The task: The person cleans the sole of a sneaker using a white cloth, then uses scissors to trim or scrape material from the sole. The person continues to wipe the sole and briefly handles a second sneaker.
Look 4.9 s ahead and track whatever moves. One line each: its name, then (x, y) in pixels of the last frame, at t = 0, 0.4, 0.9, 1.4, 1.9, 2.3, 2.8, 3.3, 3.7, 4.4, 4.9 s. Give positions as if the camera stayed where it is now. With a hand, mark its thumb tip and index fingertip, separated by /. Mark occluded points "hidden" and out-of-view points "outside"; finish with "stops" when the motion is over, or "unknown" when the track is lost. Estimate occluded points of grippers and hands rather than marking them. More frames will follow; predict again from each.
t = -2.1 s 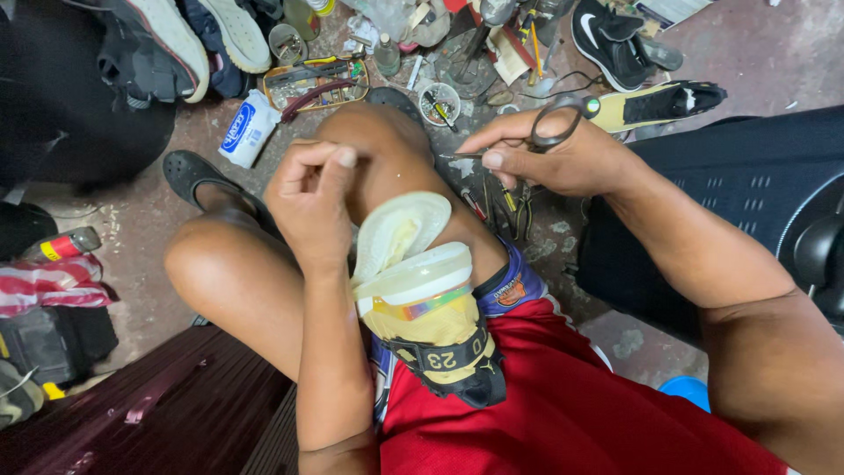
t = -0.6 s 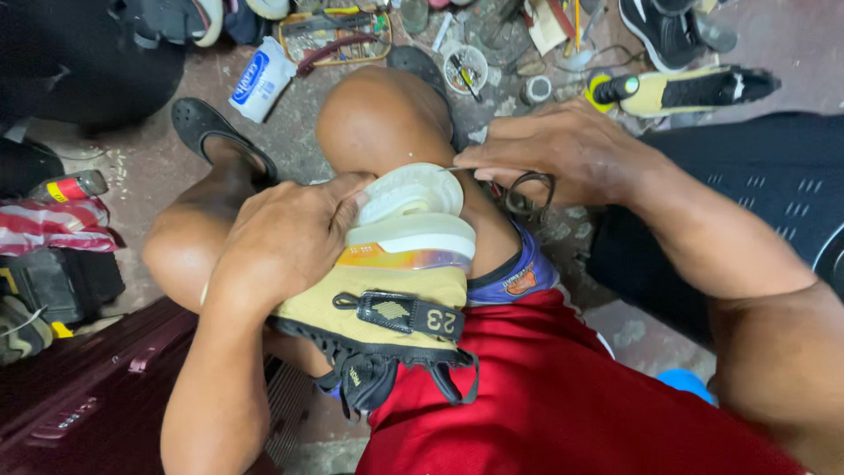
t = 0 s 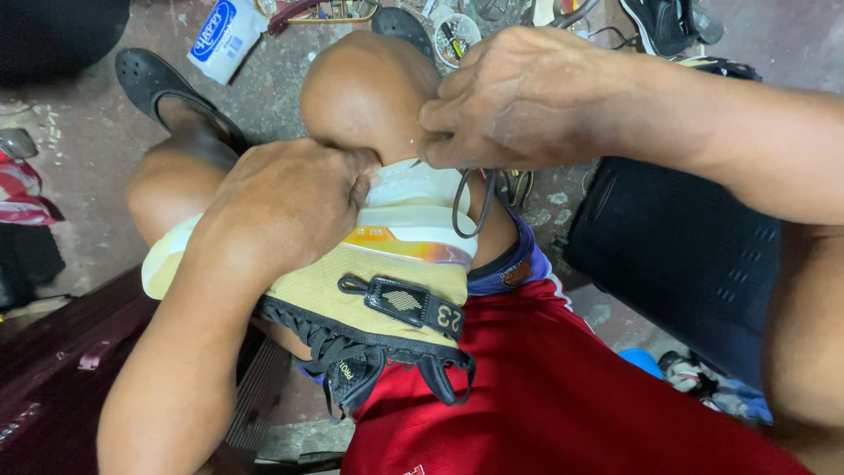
yellow and black sneaker with peeling white sole: (346, 274) (340, 272) (339, 259) (338, 258) (338, 258) (340, 253) stops
dark metal scissors: (472, 185) (483, 186) (486, 189) (495, 185) (494, 183) (499, 182) (507, 179) (497, 180) (504, 186) (517, 184) (507, 184)
left hand: (364, 182)/(368, 180) (381, 171)/(373, 177) (396, 166)/(369, 176) (397, 167)/(373, 172) (397, 167)/(385, 170) (399, 165)/(383, 169) stops
right hand: (464, 159)/(443, 149) (480, 151)/(463, 144) (477, 152)/(464, 143) (489, 151)/(476, 136) (495, 141)/(455, 136) (518, 146)/(459, 139) (512, 149)/(475, 144) (504, 134)/(503, 131) (529, 144)/(502, 137) (548, 164)/(466, 143) (559, 180)/(472, 149)

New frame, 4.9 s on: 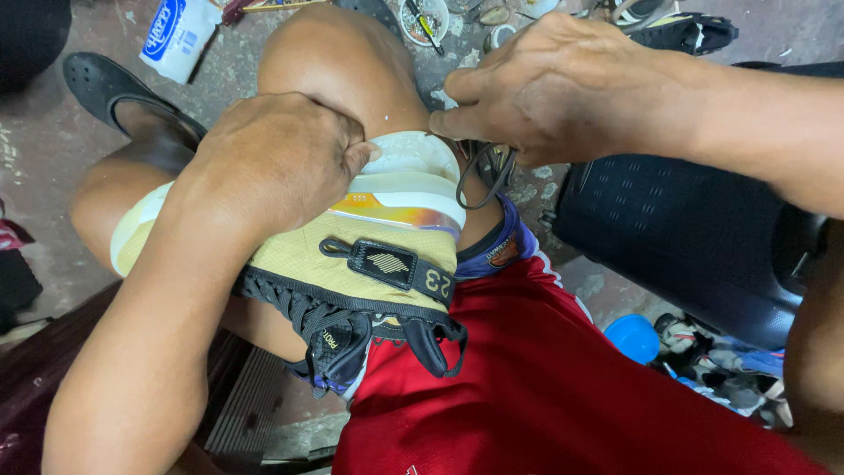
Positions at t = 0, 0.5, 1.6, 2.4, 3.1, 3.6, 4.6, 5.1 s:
yellow and black sneaker with peeling white sole: (314, 245) (314, 249) (317, 250) (339, 262) (336, 260) (336, 262) (321, 252) (317, 248)
dark metal scissors: (480, 161) (496, 174) (489, 185) (491, 204) (503, 211) (482, 199) (512, 203) (475, 176)
left hand: (369, 153)/(345, 158) (370, 150)/(350, 160) (366, 155)/(343, 161) (373, 154)/(345, 169) (373, 147)/(346, 157) (371, 147)/(349, 155) (368, 153)/(335, 141) (320, 159)/(344, 144)
right hand: (533, 151)/(441, 128) (525, 162)/(439, 134) (519, 164)/(447, 139) (528, 176)/(470, 132) (532, 172)/(465, 128) (513, 163)/(467, 112) (530, 192)/(450, 153) (473, 139)/(405, 134)

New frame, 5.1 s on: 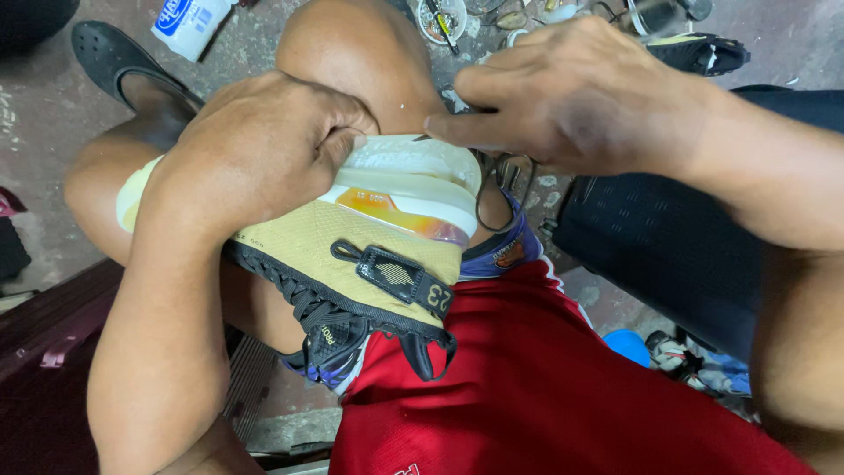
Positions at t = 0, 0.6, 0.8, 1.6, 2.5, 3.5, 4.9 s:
yellow and black sneaker with peeling white sole: (330, 237) (327, 232) (328, 234) (331, 237) (327, 234) (328, 231) (362, 277)
dark metal scissors: (498, 174) (466, 165) (474, 165) (485, 148) (477, 146) (483, 140) (638, 151)
left hand: (340, 146)/(365, 133) (349, 148)/(365, 138) (353, 147)/(364, 136) (352, 147)/(371, 142) (351, 148)/(362, 142) (348, 145)/(362, 137) (357, 214)/(353, 192)
right hand: (499, 137)/(431, 126) (462, 132)/(444, 118) (459, 137)/(439, 122) (494, 116)/(410, 119) (501, 118)/(421, 117) (509, 120)/(415, 114) (546, 131)/(533, 99)

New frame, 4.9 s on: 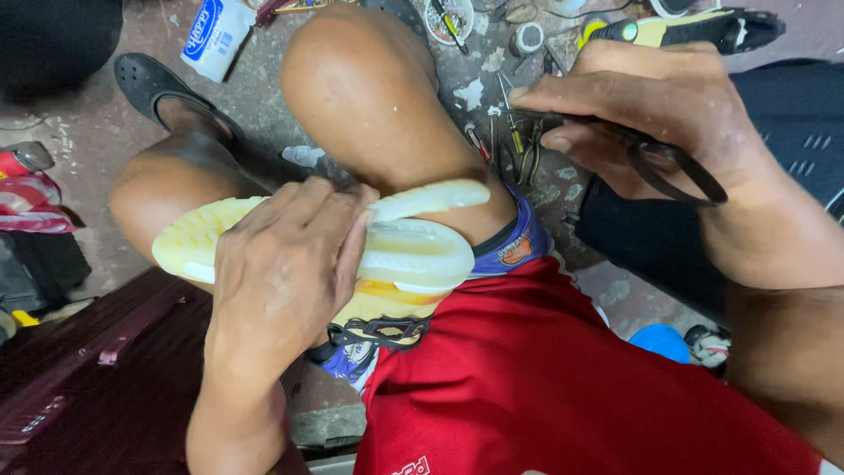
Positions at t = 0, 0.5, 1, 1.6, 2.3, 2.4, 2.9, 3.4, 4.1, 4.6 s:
yellow and black sneaker with peeling white sole: (369, 270) (372, 268) (360, 266) (375, 242) (347, 247) (349, 244) (355, 238) stops
dark metal scissors: (633, 142) (545, 166) (547, 167) (556, 160) (389, 189) (388, 192) (384, 166) (401, 197) (420, 99) (422, 97)
left hand: (364, 211)/(361, 190) (365, 201)/(369, 146) (445, 148)/(439, 100) (385, 96)/(433, 37) (203, 87)/outside (206, 81)/outside (212, 72)/(305, 7) (209, 76)/outside (198, 72)/outside (221, 72)/(331, 23)
right hand: (543, 128)/(526, 96) (502, 161)/(484, 133) (497, 162)/(489, 145) (483, 158)/(470, 126) (382, 180)/(331, 138) (387, 192)/(331, 143) (373, 155)/(326, 130) (380, 175)/(361, 157) (406, 72)/(371, 49) (390, 60)/(368, 38)

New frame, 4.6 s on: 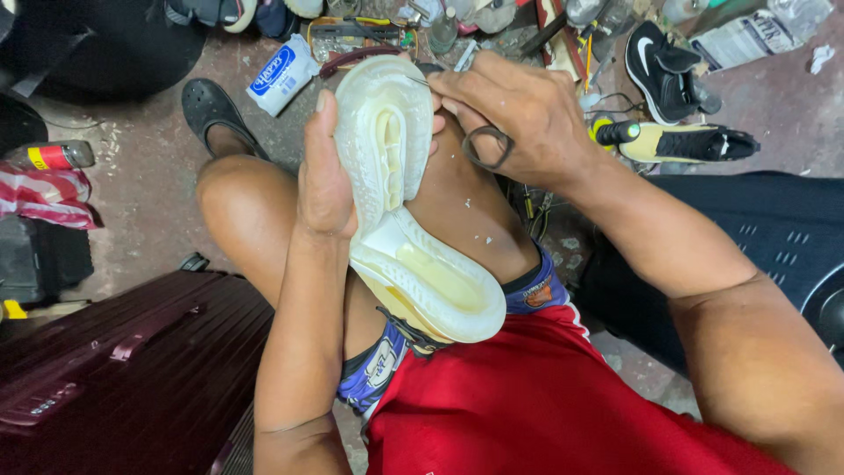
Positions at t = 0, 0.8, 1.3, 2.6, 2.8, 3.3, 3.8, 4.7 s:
yellow and black sneaker with peeling white sole: (396, 244) (397, 246) (387, 244) (377, 268) (379, 268) (374, 268) stops
dark metal scissors: (475, 129) (480, 131) (529, 129) (428, 269) (439, 278) (469, 298) (407, 263) (435, 278)
left hand: (316, 85)/(404, 66) (317, 90)/(407, 80) (320, 111)/(396, 83) (359, 189)/(367, 195) (360, 188)/(366, 200) (352, 186)/(366, 180) (353, 183)/(374, 179) (356, 184)/(375, 172)
right hand: (454, 98)/(443, 79) (452, 102)/(448, 97) (482, 131)/(479, 121) (415, 288)/(401, 278) (425, 296)/(411, 289) (449, 310)/(431, 309) (414, 288)/(381, 268) (440, 288)/(407, 281)

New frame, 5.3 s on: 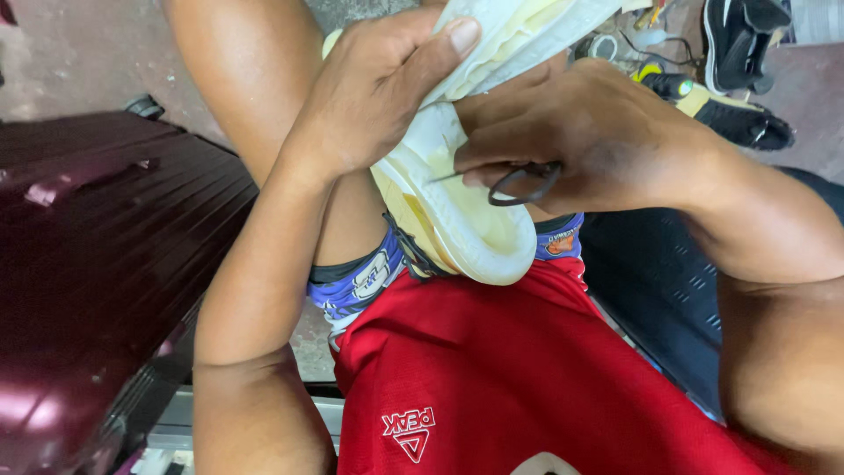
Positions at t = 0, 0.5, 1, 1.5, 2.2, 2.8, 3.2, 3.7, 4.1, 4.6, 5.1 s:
dark metal scissors: (504, 177) (489, 181) (485, 183) (487, 192) (473, 189) (477, 193) (460, 185) (461, 198) (464, 206) (494, 216) (478, 214)
left hand: (465, 30)/(473, 40) (477, 23)/(458, 57) (462, 21)/(471, 45) (461, 22)/(466, 51) (466, 25)/(468, 57) (460, 25)/(472, 51) (462, 26)/(476, 53) (466, 28)/(464, 60) (467, 25)/(471, 56) (460, 29)/(468, 56) (452, 29)/(455, 65)
right hand: (517, 205)/(481, 171) (515, 204)/(466, 171) (507, 195)/(476, 174) (501, 191)/(486, 181) (503, 189)/(465, 168) (508, 189)/(471, 172) (493, 181)/(465, 165) (505, 188)/(470, 172) (508, 194)/(481, 181) (519, 207)/(496, 193) (510, 206)/(498, 189)

